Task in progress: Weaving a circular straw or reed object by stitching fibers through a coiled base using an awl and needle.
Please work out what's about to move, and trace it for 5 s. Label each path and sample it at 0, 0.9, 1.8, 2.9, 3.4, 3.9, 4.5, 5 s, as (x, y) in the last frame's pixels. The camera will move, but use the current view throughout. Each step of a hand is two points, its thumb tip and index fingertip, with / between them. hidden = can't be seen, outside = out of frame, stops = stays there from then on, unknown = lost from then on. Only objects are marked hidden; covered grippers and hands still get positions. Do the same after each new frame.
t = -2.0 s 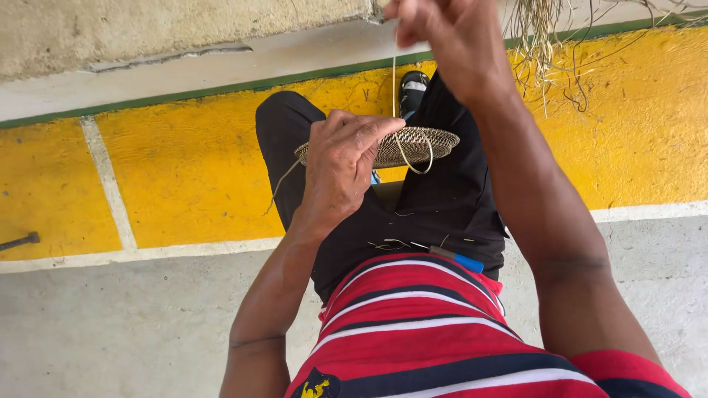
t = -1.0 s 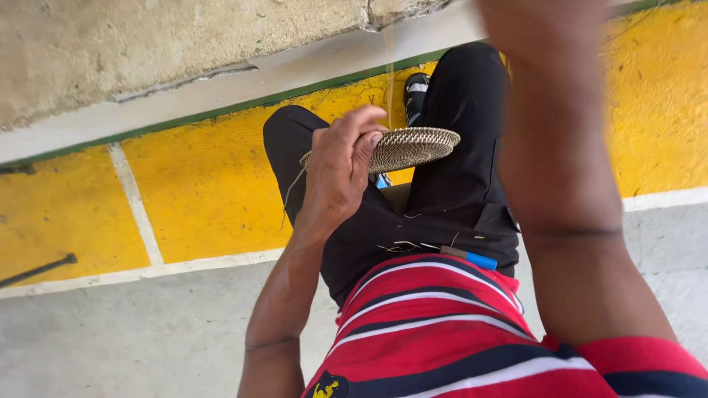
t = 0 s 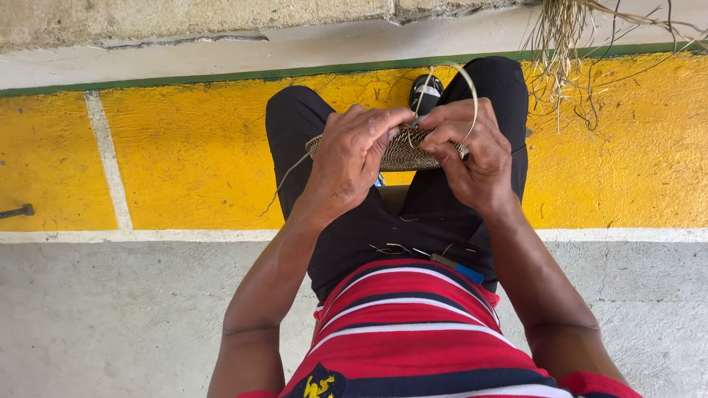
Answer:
round woven straw base: (387, 150) (378, 157) (379, 168) (398, 159) (385, 158) (383, 160) (382, 168) (378, 178)
pale stitching fiber strand: (465, 73) (455, 99) (409, 123) hidden (452, 63) (449, 67) (457, 152) (428, 234)
left hand: (395, 133)/(411, 114) (388, 152)/(404, 128) (393, 181)/(405, 158) (398, 149)/(403, 130) (388, 149)/(401, 131) (385, 151)/(399, 130) (388, 164)/(399, 142) (390, 183)/(402, 163)
right hand: (420, 143)/(430, 138) (407, 154)/(416, 144) (427, 88)/(413, 76) unknown

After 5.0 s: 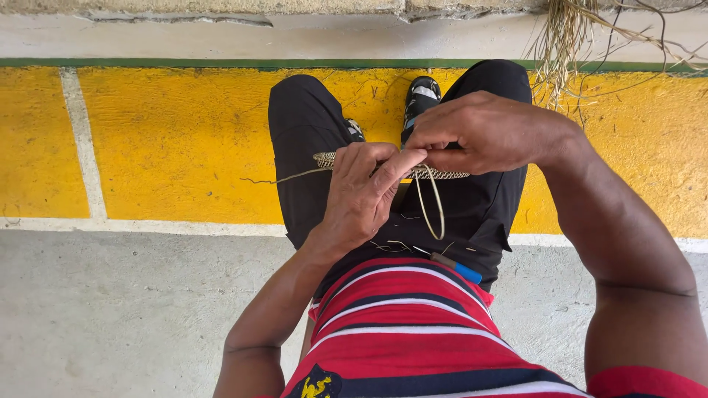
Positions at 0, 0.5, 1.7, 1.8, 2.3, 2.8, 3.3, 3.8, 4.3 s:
pale stitching fiber strand: (438, 227) (425, 210) (421, 185) (422, 186) (418, 182) (420, 179) (417, 180) (412, 171) (413, 164)
left hand: (403, 172)/(421, 152) (406, 183)/(400, 170) (352, 199)/(336, 184) (352, 200)/(335, 189) (357, 186)/(334, 170) (373, 193)/(348, 178) (394, 196)/(358, 192) (394, 189)/(390, 176) (402, 177)/(405, 164)
right hand: (432, 162)/(418, 154) (439, 164)/(441, 148) (425, 204)/(413, 196) (427, 206)/(412, 198) (430, 202)/(406, 194) (430, 198)/(408, 190) (430, 194)/(410, 186) (425, 186)/(444, 162) (424, 151)/(434, 138)

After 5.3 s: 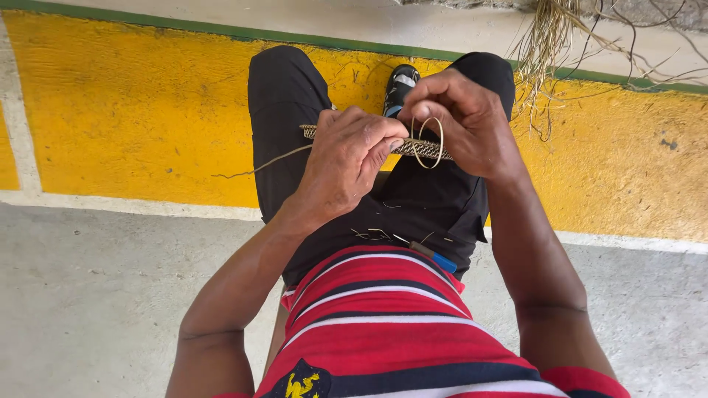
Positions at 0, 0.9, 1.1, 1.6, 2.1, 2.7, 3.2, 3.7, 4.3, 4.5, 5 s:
round woven straw base: (383, 143) (382, 143) (383, 145) (383, 146) (381, 144) (392, 145) (396, 146) (403, 144) (392, 148) stops
pale stitching fiber strand: (439, 126) (524, 118) (449, 51) (470, 81) (461, 96) (416, 176) (410, 147) (411, 64) (456, 71) (451, 74) (422, 178)
left hand: (398, 145)/(404, 135) (394, 133)/(411, 122) (398, 133)/(412, 121) (397, 133)/(412, 120) (397, 134)/(415, 118) (393, 142)/(414, 130) (396, 138)/(413, 130) (397, 137)/(409, 121) (381, 139)/(407, 120) (386, 137)/(407, 120) (392, 140)/(412, 128)
right hand: (422, 102)/(415, 99) (602, 175)/(583, 169) (443, 147)/(459, 130) (428, 137)/(441, 140) (416, 141)/(425, 138) (420, 98)/(414, 86) (423, 56)/(416, 63) outside/(479, 19) (429, 145)/(438, 130) (422, 141)/(429, 132) (426, 148)/(425, 132)

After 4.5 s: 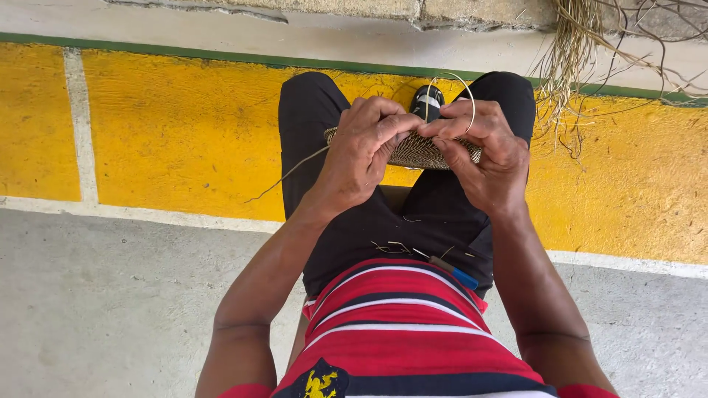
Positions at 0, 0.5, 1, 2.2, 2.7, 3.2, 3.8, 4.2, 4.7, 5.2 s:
round woven straw base: (406, 149) (408, 150) (414, 152) (397, 148) (396, 148) (397, 150) (410, 125) (419, 131) (420, 131) (414, 134)
blue-handled awl: (454, 271) (454, 271) (454, 271) (454, 271) (454, 271) (454, 271) (454, 271) (459, 245) (455, 174) (456, 178)
pale stitching fiber strand: (460, 78) (435, 177) (419, 190) (473, 88) (473, 82) (451, 72) (439, 69) (431, 67) (439, 57) (427, 59)
left hand: (401, 139)/(420, 122) (406, 142)/(425, 129) (405, 153)/(427, 140) (415, 133)/(410, 122) (414, 133)/(410, 123) (415, 131)/(413, 121) (409, 108)/(408, 95) (436, 140)/(431, 108) (437, 143)/(436, 111) (434, 145)/(432, 118)
right hand: (434, 141)/(441, 132) (439, 149)/(437, 133) (425, 138)/(416, 129) (431, 142)/(437, 140) (428, 139)/(434, 136) (428, 135)/(432, 131) (535, 257)/(543, 248) (450, 254)/(456, 235) (447, 175)/(456, 146) (451, 174)/(442, 142)

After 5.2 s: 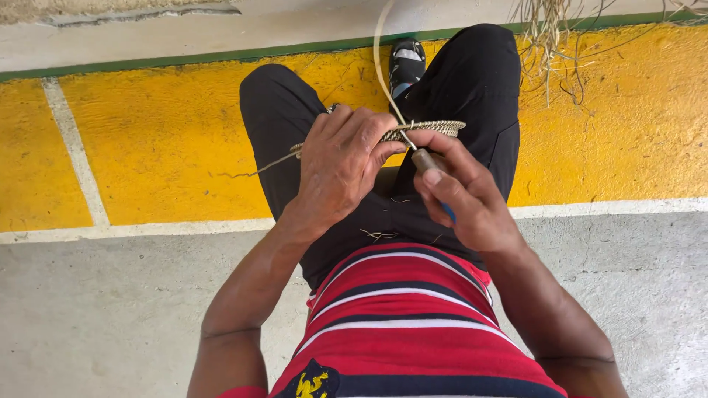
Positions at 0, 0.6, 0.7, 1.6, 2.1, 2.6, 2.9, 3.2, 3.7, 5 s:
round woven straw base: (378, 138) (374, 140) (376, 142) (376, 139) (374, 141) (378, 140) (376, 141) (377, 139) (378, 136) (383, 115)
blue-handled awl: (434, 177) (421, 174) (423, 176) (414, 179) (410, 184) (407, 183) (405, 182) (404, 179) (395, 176) (454, 244)
pale stitching fiber strand: (377, 55) (380, 69) (382, 69) (382, 61) (376, 61) (388, 61) (386, 62) (389, 60) (385, 57) hidden
left hand: (404, 146)/(394, 120) (402, 151)/(389, 127) (401, 146)/(386, 121) (396, 147)/(376, 124) (396, 146)/(378, 121) (394, 143)/(376, 111) (397, 146)/(381, 121) (394, 141)/(374, 112) (392, 142)/(370, 119) (391, 105)/(372, 90)
right hand: (427, 175)/(414, 140) (420, 180)/(414, 135) (420, 181)/(414, 137) (413, 186)/(400, 139) (411, 185)/(398, 139) (410, 182)/(398, 137) (403, 181)/(394, 139) (408, 176)/(397, 134) (399, 173)/(390, 134) (449, 247)/(453, 234)

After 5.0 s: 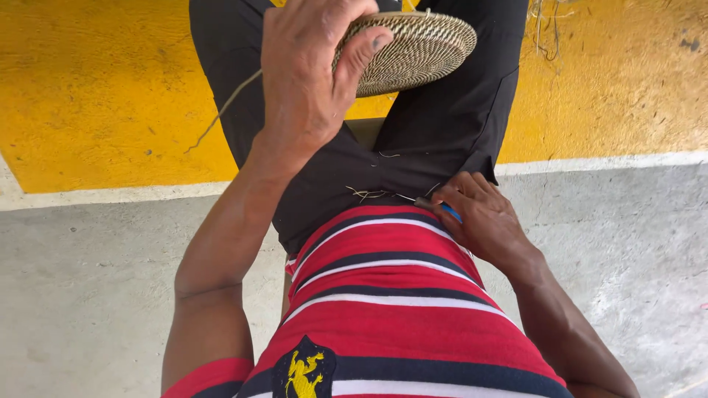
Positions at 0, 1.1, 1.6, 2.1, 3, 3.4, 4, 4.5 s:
round woven straw base: (382, 52) (365, 127) (358, 127) (355, 127) (365, 120) (369, 119) (361, 111) (357, 111)
blue-handled awl: (439, 209) (439, 230) stops
pale stitching fiber strand: hidden (394, 19) (402, 16) (393, 19) outside (404, 50) (474, 5) (447, 39)
left hand: (392, 41)/(372, 18) (355, 160)/(340, 147) (346, 137)/(330, 122) (325, 128)/(301, 121) (384, 139)/(387, 125) (386, 137)/(391, 119) (370, 116)/(398, 85) (370, 114)/(397, 83)
right hand: (432, 213)/(436, 200) (409, 169)/(403, 152) (403, 158)/(395, 149) (410, 153)/(386, 141) (409, 110)/(406, 78) (403, 90)/(409, 104) (449, 139)/(478, 108) (409, 110)/(419, 107)

